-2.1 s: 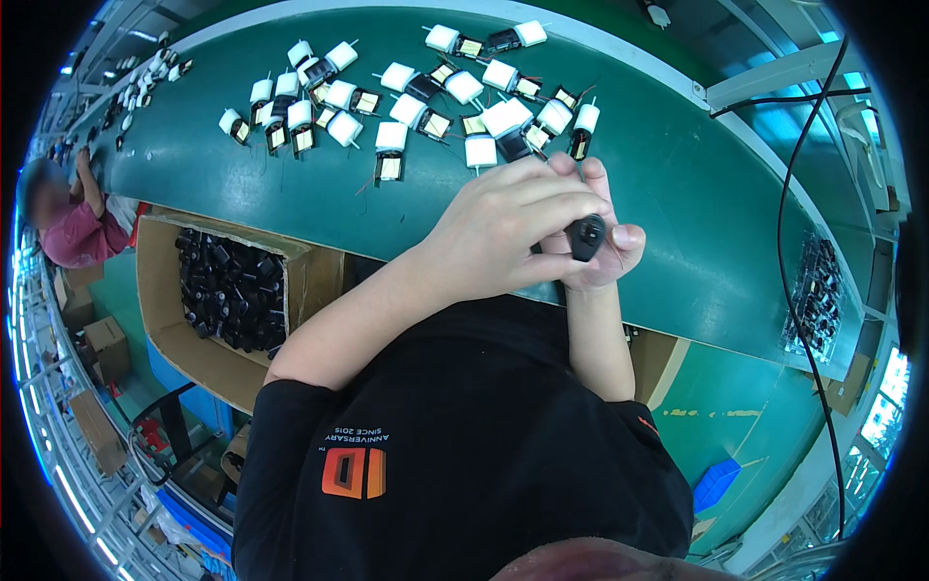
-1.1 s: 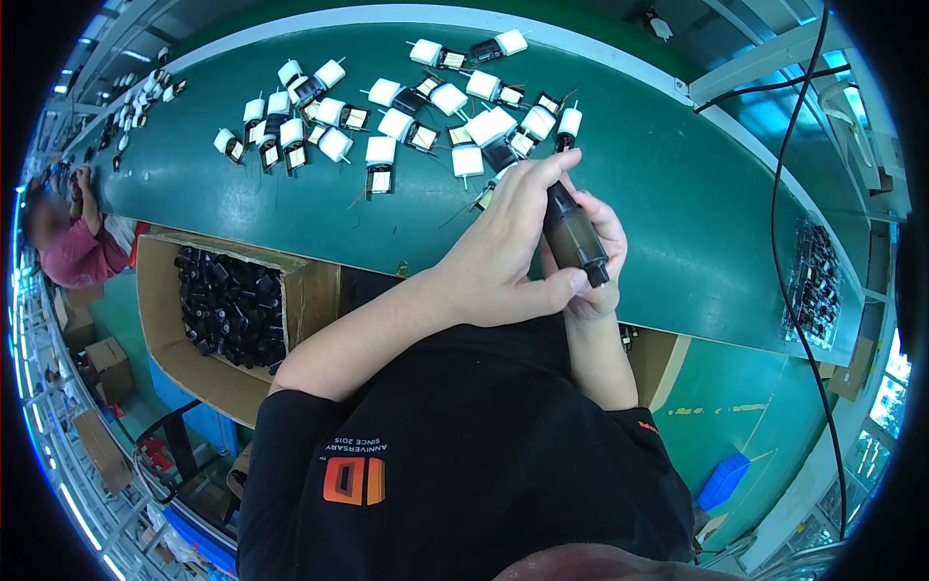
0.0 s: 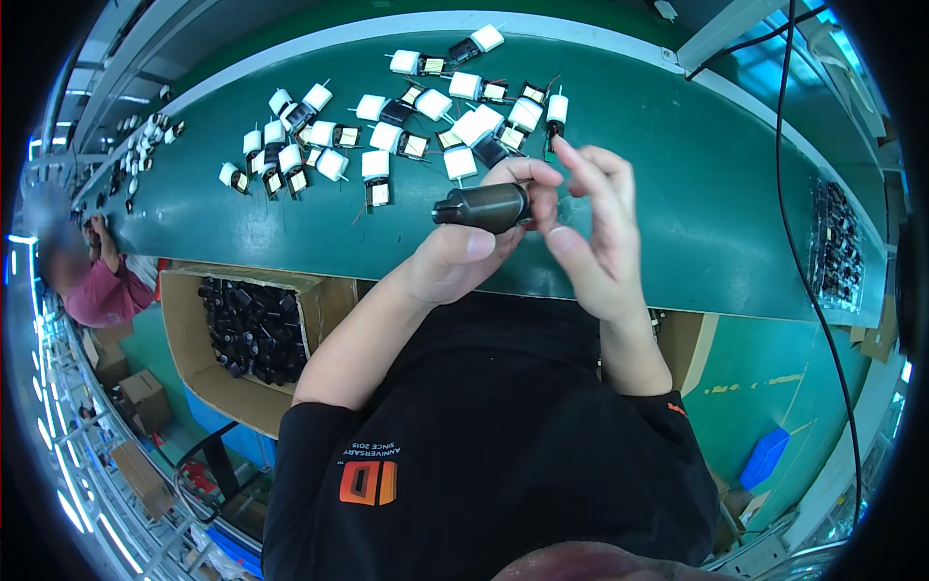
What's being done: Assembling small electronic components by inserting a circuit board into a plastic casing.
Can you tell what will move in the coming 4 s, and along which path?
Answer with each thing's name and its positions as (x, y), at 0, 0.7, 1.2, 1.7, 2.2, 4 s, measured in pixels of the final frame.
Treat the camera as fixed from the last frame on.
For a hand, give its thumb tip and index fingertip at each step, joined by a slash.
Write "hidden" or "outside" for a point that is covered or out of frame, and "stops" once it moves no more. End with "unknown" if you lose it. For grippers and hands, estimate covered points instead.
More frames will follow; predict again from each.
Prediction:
dark translucent plastic casing: (482, 208) (499, 201) (513, 216) (525, 234) (542, 239) hidden
white-capped circuit board module: (531, 206) (558, 211) (572, 235) (580, 253) (585, 254) hidden
left hand: (495, 252)/(555, 180) (504, 219)/(511, 172) (520, 238)/(527, 195) (530, 261)/(543, 215) (548, 271)/(556, 233) (333, 342)/(324, 342)
right hand: (553, 237)/(564, 156) (544, 227)/(543, 190) (556, 238)/(560, 215) (561, 254)/(572, 232) (574, 254)/(575, 230) (737, 75)/(739, 73)

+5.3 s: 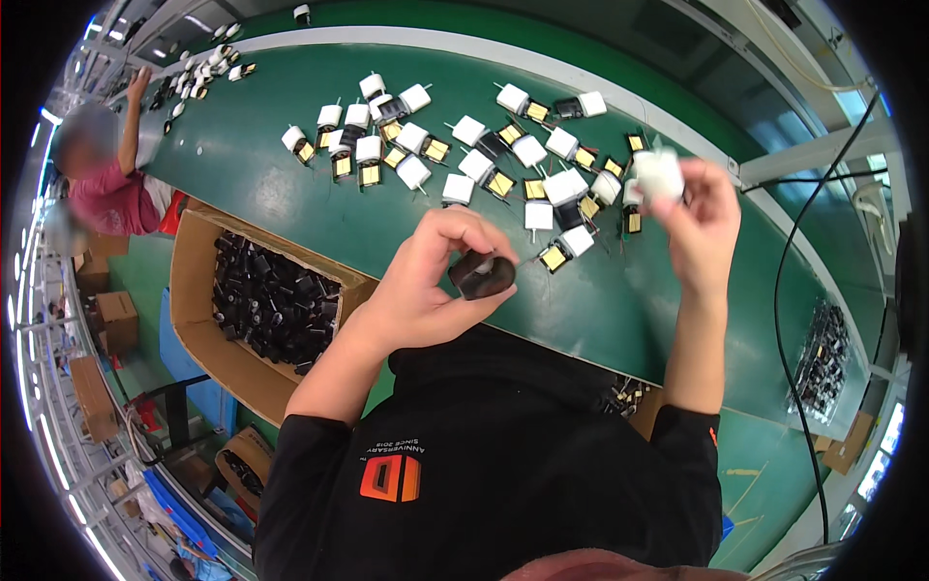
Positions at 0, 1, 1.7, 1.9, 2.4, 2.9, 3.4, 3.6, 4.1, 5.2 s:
dark translucent plastic casing: (482, 275) (557, 282) (595, 306) (625, 315) (617, 298) (629, 311) (646, 438) hidden hidden hidden
white-capped circuit board module: (660, 179) (588, 292) hidden hidden hidden (586, 260) hidden hidden hidden hidden
white-capped circuit board module: (637, 148) (637, 148) (637, 148) (637, 148) (637, 148) (637, 148) (637, 148) (637, 148) (636, 155) (614, 306)
left hand: (503, 291)/(484, 248) (563, 303)/(569, 263) (586, 329)/(622, 264) (609, 329)/(649, 283) (602, 314)/(638, 273) (620, 348)/(636, 226) (293, 265)/(288, 242) (271, 272)/(271, 269) (343, 285)/(343, 277) (498, 290)/(523, 245)
right hand: (657, 197)/(671, 162) (596, 307)/(606, 285) (612, 290)/(609, 259) (630, 286)/(621, 257) (642, 295)/(610, 243) (629, 349)/(628, 263) (645, 462)/(642, 428) (662, 406)/(661, 392) (633, 164)/(646, 122) (593, 331)/(644, 282)

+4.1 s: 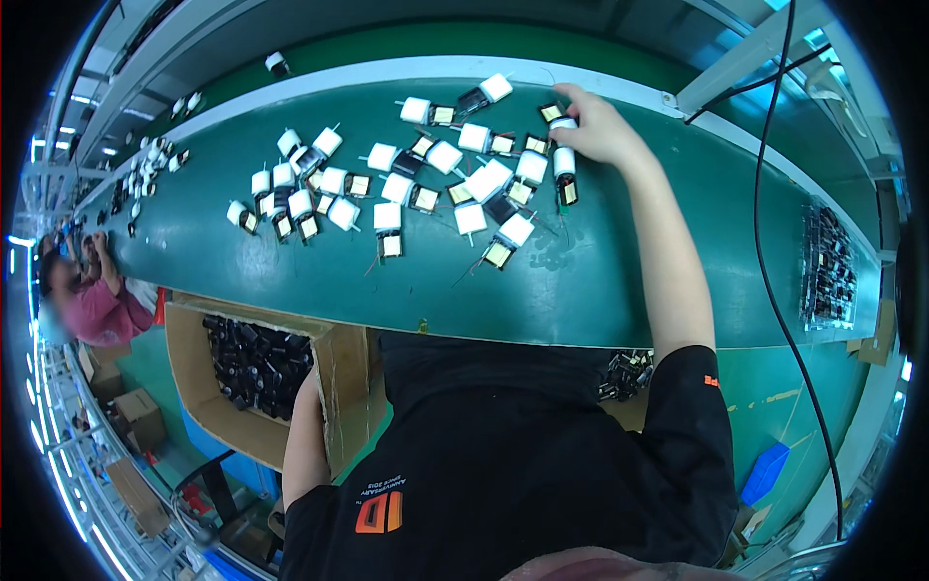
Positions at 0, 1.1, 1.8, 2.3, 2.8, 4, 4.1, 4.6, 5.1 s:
dark translucent plastic casing: hidden (440, 292) (478, 278) (475, 264) (525, 298) (583, 308) (580, 311) (580, 305) (562, 316)
white-capped circuit board module: (559, 121) (537, 297) (548, 275) (535, 255) (554, 279) hidden hidden hidden hidden
left hand: (328, 331)/(328, 323) (417, 311)/(430, 260) (491, 291)/(491, 244) (491, 279)/(484, 233) (550, 331)/(546, 265) unknown
right hand: (558, 131)/(560, 85) (526, 325)/(563, 260) (529, 299)/(549, 250) (561, 256)/(579, 194) (562, 284)/(553, 255) (594, 287)/(586, 259) (590, 286)/(583, 258) (585, 282)/(582, 256) (570, 339)/(565, 245)

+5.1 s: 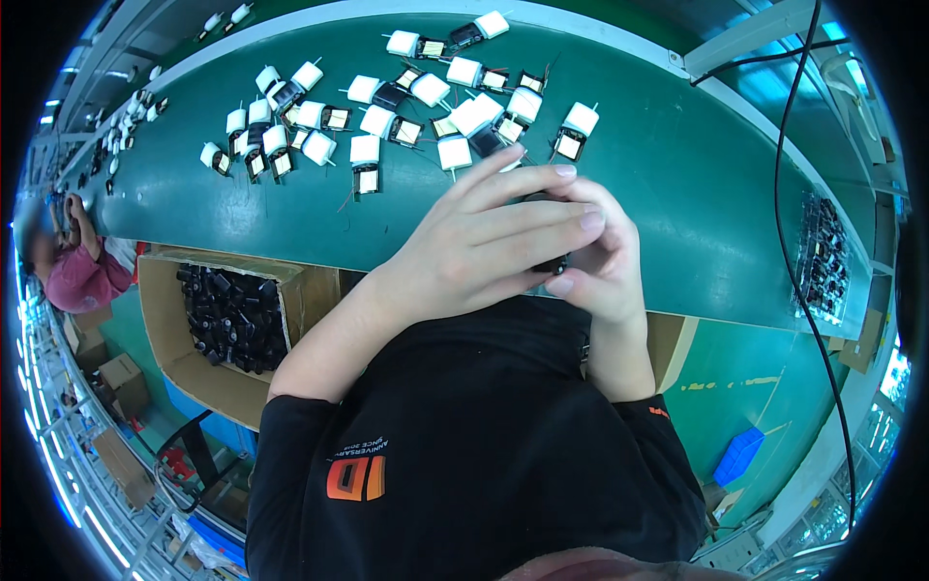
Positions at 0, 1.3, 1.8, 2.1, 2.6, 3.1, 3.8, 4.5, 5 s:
dark translucent plastic casing: hidden hidden hidden hidden (275, 278) (437, 228) (519, 240) (572, 247) (569, 252)
white-capped circuit board module: hidden outside outside outside (448, 208) (499, 227) (538, 212) hidden hidden
left hand: (541, 270)/(588, 203) (297, 240)/(311, 237) (320, 285)/(323, 276) (319, 273)/(329, 265) (271, 297)/(269, 248) (455, 249)/(454, 203) (525, 266)/(542, 195) (572, 276)/(588, 202) (571, 278)/(588, 202)
right hand: (559, 286)/(557, 181) (557, 67)/(552, 45) outside outside (509, 234)/(501, 183) (492, 248)/(487, 216) (557, 205)/(538, 185) (576, 211)/(557, 201) (578, 214)/(560, 200)

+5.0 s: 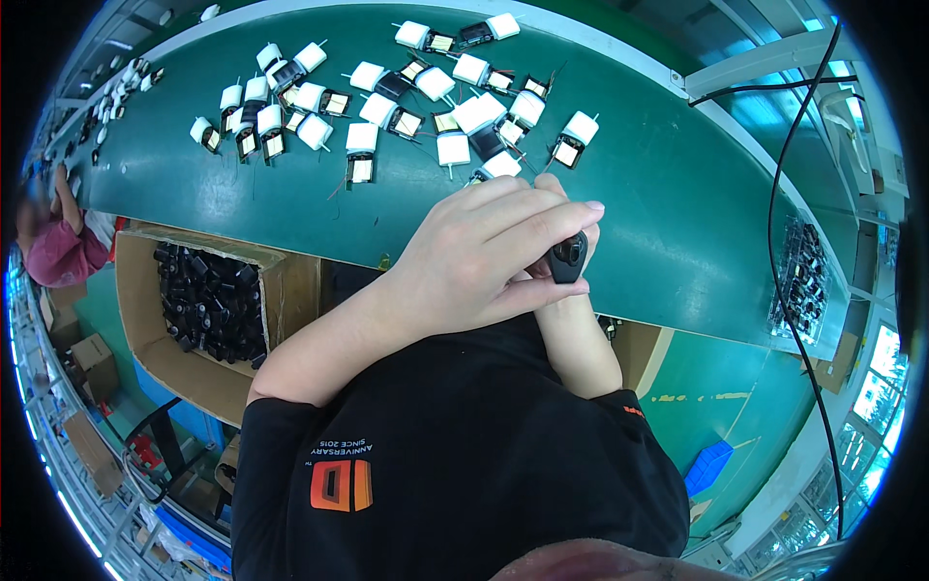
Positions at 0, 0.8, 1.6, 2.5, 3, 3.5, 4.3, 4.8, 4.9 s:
dark translucent plastic casing: (566, 257) (566, 249) (567, 252) (573, 254) (550, 278) (527, 246) hidden hidden hidden
white-capped circuit board module: hidden hidden hidden (542, 232) (499, 266) (446, 202) hidden hidden hidden
dark translucent plastic casing: hidden hidden hidden hidden hidden hidden hidden (202, 286) (169, 256)
left hand: (568, 283)/(593, 210) (565, 276)/(593, 205) (568, 280)/(589, 213) (565, 297)/(559, 182) (526, 315)/(543, 202) (519, 297)/(520, 181) (283, 262)/(279, 250) (212, 280)/(204, 274) (174, 260)/(162, 251)
right hand: (576, 221)/(559, 205) (570, 208)/(545, 200) (585, 228)/(563, 205) (577, 297)/(585, 213) (547, 324)/(560, 229) (519, 300)/(536, 196) (564, 32)/(571, 61) outside outside

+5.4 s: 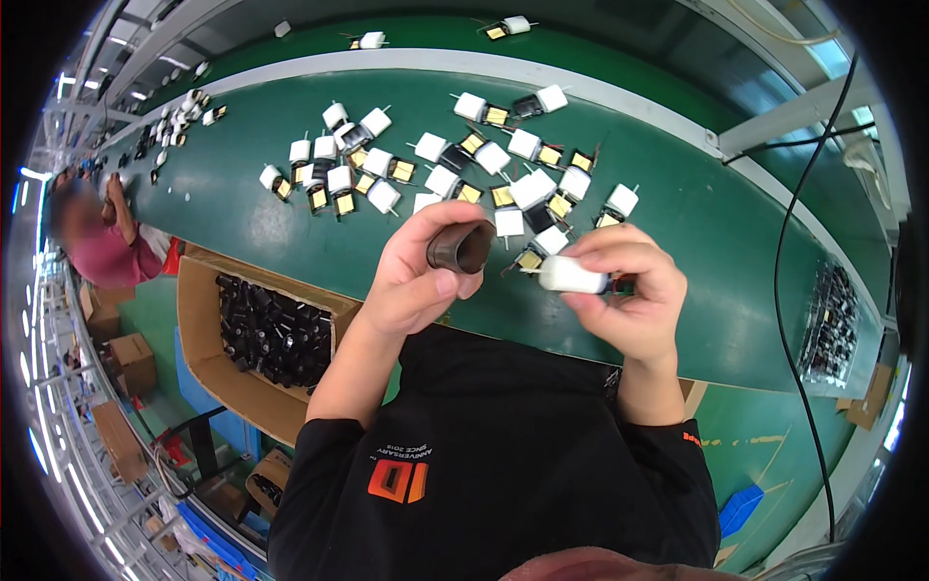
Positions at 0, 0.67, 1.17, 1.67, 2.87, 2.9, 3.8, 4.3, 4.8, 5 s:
dark translucent plastic casing: (460, 247) (517, 260) (568, 276) (606, 296) (604, 308) (604, 308) (597, 295) (603, 298) (592, 313) (651, 426)
white-capped circuit board module: (584, 277) (579, 269) (592, 264) hidden hidden hidden hidden (570, 278) (571, 288) (651, 411)
left hand: (449, 274)/(472, 210) (526, 269)/(527, 237) (571, 309)/(590, 244) (604, 318)/(619, 263) (603, 329)/(626, 278) (603, 329)/(626, 278) (595, 323)/(611, 266) (586, 331)/(590, 212) (577, 350)/(581, 239) (282, 294)/(276, 254)
right hand: (564, 290)/(581, 261) (564, 278)/(569, 247) (602, 262)/(588, 235) (619, 264)/(607, 249) (631, 282)/(604, 260) (631, 282)/(604, 259) (626, 283)/(605, 252) (613, 327)/(594, 241) (604, 362)/(599, 292) (651, 439)/(647, 404)

